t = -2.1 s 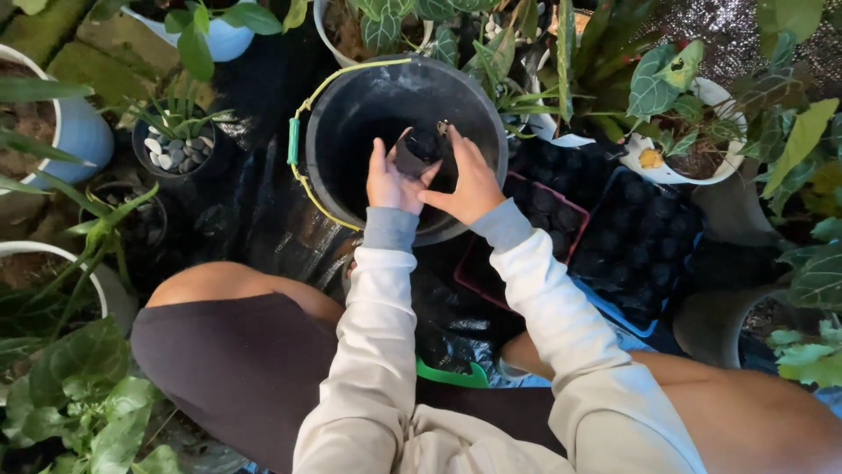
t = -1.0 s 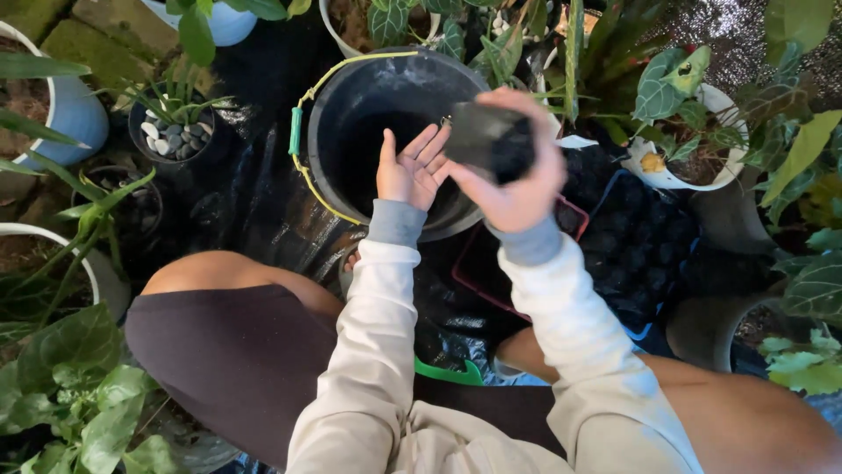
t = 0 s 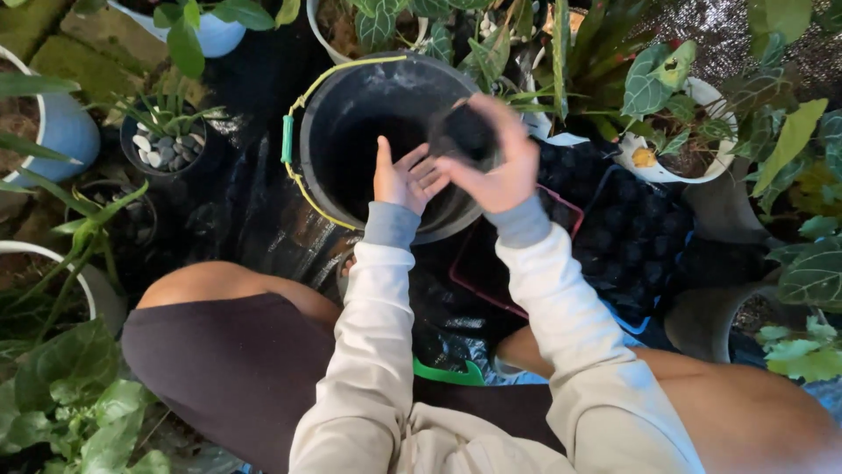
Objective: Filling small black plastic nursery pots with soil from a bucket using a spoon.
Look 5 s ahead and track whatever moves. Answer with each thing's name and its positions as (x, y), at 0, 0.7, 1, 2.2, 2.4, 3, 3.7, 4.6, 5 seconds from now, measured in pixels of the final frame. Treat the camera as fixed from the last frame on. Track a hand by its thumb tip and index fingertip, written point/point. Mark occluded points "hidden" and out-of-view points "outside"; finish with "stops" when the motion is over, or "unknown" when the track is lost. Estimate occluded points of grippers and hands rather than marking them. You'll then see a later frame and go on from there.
soil-filled black plastic nursery pot: (464, 137) (427, 145) (439, 150) (355, 139) (353, 136) (354, 140) (391, 148) (396, 146) (398, 146)
metal spoon with ornate handle: hidden hidden hidden (419, 155) (420, 160) (418, 192) (453, 128) (418, 129) (404, 132)
left hand: (382, 135)/(427, 146) (404, 140)/(425, 140) (409, 129)/(439, 139) (325, 131)/(352, 125) (326, 130)/(356, 124) (325, 130)/(351, 125) (359, 143)/(374, 147) (365, 138)/(383, 139) (372, 140)/(382, 131)
right hand: (433, 164)/(478, 98) (421, 187)/(447, 115) (421, 179)/(449, 115) (429, 130)/(426, 134) (430, 132)/(432, 141) (419, 188)/(422, 192) (483, 130)/(482, 132) (443, 153)/(447, 146) (465, 145)/(463, 138)

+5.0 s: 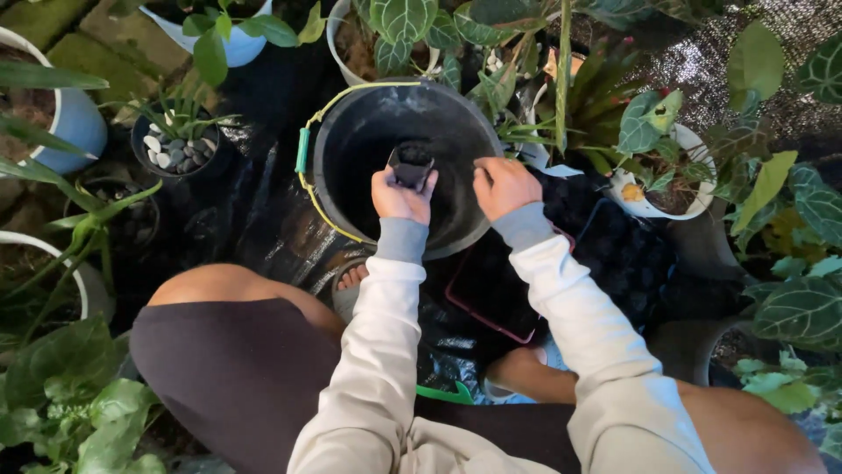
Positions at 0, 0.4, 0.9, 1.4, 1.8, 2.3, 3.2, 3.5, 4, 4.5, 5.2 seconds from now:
soil-filled black plastic nursery pot: (412, 166) (454, 174) (513, 139) (447, 167) (476, 150) (440, 167) (491, 150) (439, 171) (468, 163) (440, 172) (464, 162)
left hand: (388, 158)/(397, 150) (430, 144)/(445, 154) (404, 148)/(448, 155) (425, 157)/(441, 159) (414, 145)/(447, 159) (404, 155)/(434, 142) (399, 152)/(441, 152) (411, 159)/(435, 147) (426, 152)/(460, 166) (406, 151)/(435, 147) (424, 150)/(457, 159)
right hand: (478, 169)/(476, 162) (441, 202)/(459, 137) (467, 164)/(512, 108) (442, 201)/(468, 131) (450, 183)/(505, 109) (435, 205)/(486, 117) (457, 171)/(501, 124) (438, 209)/(473, 138) (450, 189)/(482, 138) (443, 210)/(473, 132) (443, 192)/(475, 139)

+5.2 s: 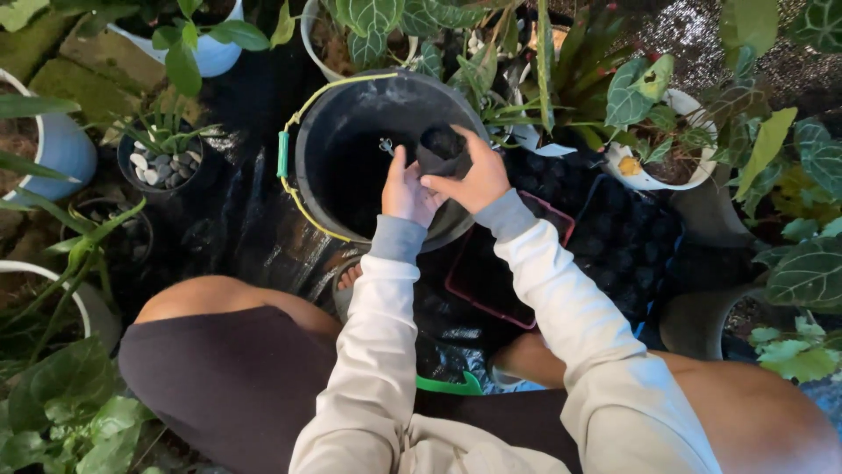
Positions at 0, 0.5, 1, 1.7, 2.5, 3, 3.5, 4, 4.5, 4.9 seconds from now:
soil-filled black plastic nursery pot: (443, 151) (420, 156) (436, 154) (415, 162) (439, 163) (539, 212) (629, 256) (710, 296) (729, 264) (699, 245)
left hand: (402, 143)/(437, 149) (378, 146)/(415, 136) (403, 142)/(428, 146) (384, 146)/(421, 145) (401, 151)/(420, 152) (422, 184)/(393, 150) (406, 179)/(394, 156) (415, 176)/(409, 154) (411, 179)/(408, 161) (409, 179)/(403, 157)
right hand: (424, 184)/(451, 126) (423, 190)/(463, 103) (424, 188)/(449, 110) (422, 208)/(446, 117) (427, 194)/(449, 136) unknown

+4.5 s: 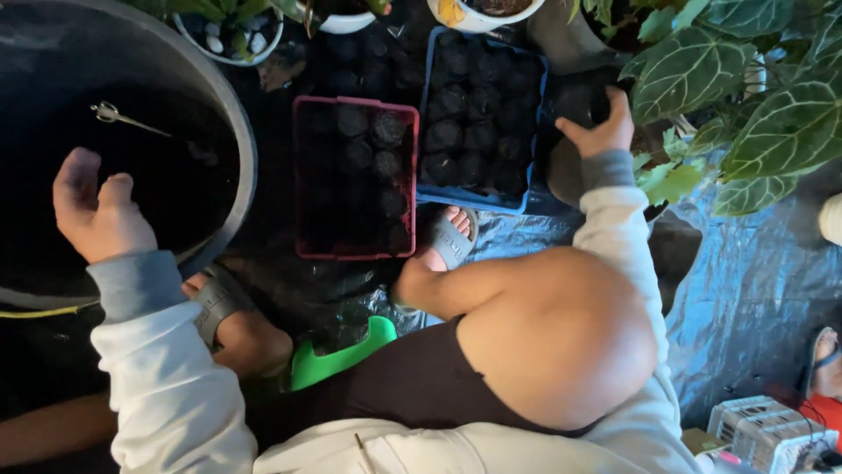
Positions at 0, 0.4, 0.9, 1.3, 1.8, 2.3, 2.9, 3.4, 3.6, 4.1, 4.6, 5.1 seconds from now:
soil-filled black plastic nursery pot: (583, 105) (556, 86) (533, 97) (540, 92) hidden hidden hidden hidden hidden hidden hidden hidden
left hand: (118, 178)/(91, 156) (107, 183)/(72, 155) (114, 178)/(86, 150) (104, 180)/(69, 152) (95, 177)/(67, 142) (72, 172)/(21, 136) outside (148, 169)/(143, 108) (195, 154)/(186, 98) (267, 263)/(278, 223) (258, 257)/(260, 221) (215, 222)/(229, 181)
right hand: (559, 121)/(604, 89) (540, 106)/(570, 72) (529, 110)/(543, 79) (532, 119)/(564, 61) (547, 48)/(581, 5) (282, 44)/(388, 71) (241, 186)/(193, 145) (267, 188)/(254, 161) (260, 180)/(245, 146) (73, 290)/(133, 269) (134, 273)/(225, 252) (230, 189)/(299, 179)

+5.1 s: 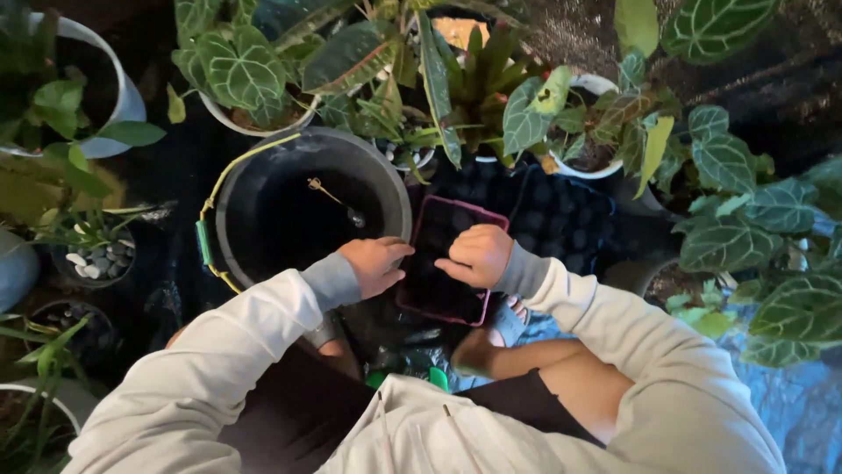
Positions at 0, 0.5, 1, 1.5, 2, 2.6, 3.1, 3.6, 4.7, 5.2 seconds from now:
left hand: (402, 275)/(411, 251) (378, 251)/(384, 227) (334, 252)/(342, 232) (352, 257)/(360, 236) (361, 260)/(369, 235) (358, 247)/(364, 223) (362, 245)/(365, 225) (339, 233)/(335, 218) (326, 213)/(310, 198) (317, 222)/(312, 216)
right hand: (435, 264)/(470, 267) (476, 259)/(513, 265) (500, 277)/(539, 286) (492, 251)/(490, 237) (448, 196)/(449, 192) (428, 186)/(444, 177) (436, 191)/(435, 185) unknown

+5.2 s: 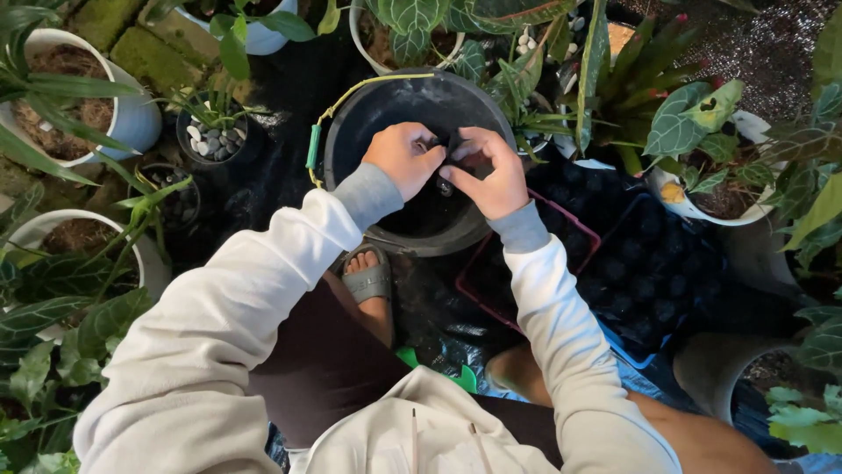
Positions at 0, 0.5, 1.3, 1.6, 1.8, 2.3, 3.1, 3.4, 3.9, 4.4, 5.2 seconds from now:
flat empty black plastic nursery pot: (450, 145) (456, 155) (463, 163) (475, 149) (481, 146) (478, 147) (498, 135) (507, 135) (529, 98) (494, 137) (404, 176)
left hand: (441, 149)/(435, 145) (444, 163)/(435, 157) (464, 178)/(455, 167) (417, 93)/(464, 130) (429, 103)/(467, 130) (447, 244)/(433, 230) (463, 348)/(477, 330) (462, 349)/(470, 305) (481, 388)/(498, 367) (442, 235)/(441, 218) (387, 153)/(399, 155)
right hand: (442, 169)/(460, 131) (475, 144)/(483, 131) (483, 152)/(490, 139) (503, 142)/(513, 129) (509, 140)/(521, 126) (510, 136)/(523, 123) (532, 125)/(548, 111) (541, 122)/(562, 108) (567, 90)/(617, 44) (524, 119)/(545, 105) (418, 170)/(426, 174)

